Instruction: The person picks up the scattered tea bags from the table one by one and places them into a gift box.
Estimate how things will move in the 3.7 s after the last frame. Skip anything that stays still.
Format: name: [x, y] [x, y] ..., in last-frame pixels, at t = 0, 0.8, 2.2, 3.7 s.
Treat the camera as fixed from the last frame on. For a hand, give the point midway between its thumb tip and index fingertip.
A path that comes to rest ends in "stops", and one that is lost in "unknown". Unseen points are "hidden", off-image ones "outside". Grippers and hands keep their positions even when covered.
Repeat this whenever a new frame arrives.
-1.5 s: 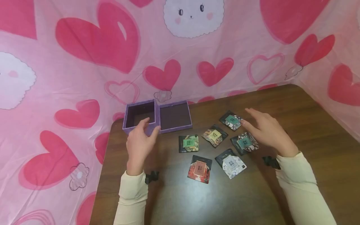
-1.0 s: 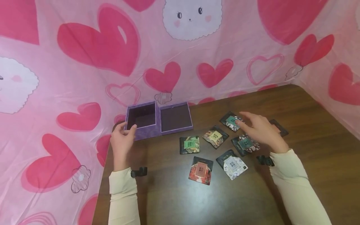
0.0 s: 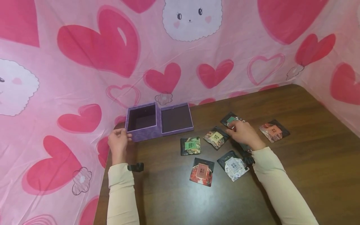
yellow-label tea bag: [217, 137] [215, 137] [213, 123] [156, 109]
right hand: [228, 130] [228, 140] [228, 122] [168, 109]

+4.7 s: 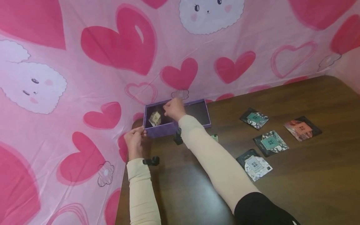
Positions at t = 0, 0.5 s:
yellow-label tea bag: [156, 117] [161, 123]
right hand: [164, 107] [178, 104]

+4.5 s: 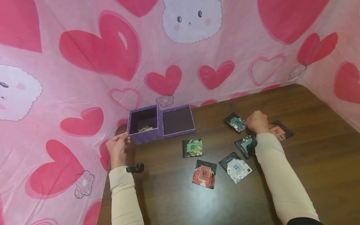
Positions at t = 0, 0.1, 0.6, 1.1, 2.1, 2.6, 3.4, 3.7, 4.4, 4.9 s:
teal-label tea bag: [236, 122] [236, 122] [235, 120] [236, 120] [227, 106] [206, 106] [174, 110] [164, 112] [147, 116] [142, 117]
right hand: [247, 124] [247, 124] [249, 122] [248, 121] [239, 105] [218, 107] [184, 108] [174, 111] [154, 114] [150, 116]

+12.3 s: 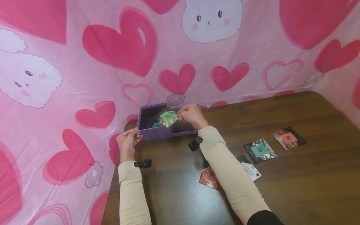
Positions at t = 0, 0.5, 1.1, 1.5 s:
green-label tea bag: [168, 117] [159, 117] [154, 113] [153, 113]
right hand: [179, 115] [169, 114] [164, 112] [162, 111]

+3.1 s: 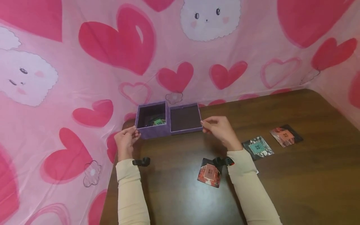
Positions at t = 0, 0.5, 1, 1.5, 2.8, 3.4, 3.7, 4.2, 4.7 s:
red tea bag: [209, 173] [209, 173] [209, 173] [210, 171] [204, 153] [189, 144] [181, 139] [174, 131] [164, 123]
right hand: [201, 123] [217, 134] [219, 159] [220, 167] [217, 148] [203, 139] [196, 133] [187, 125] [179, 119]

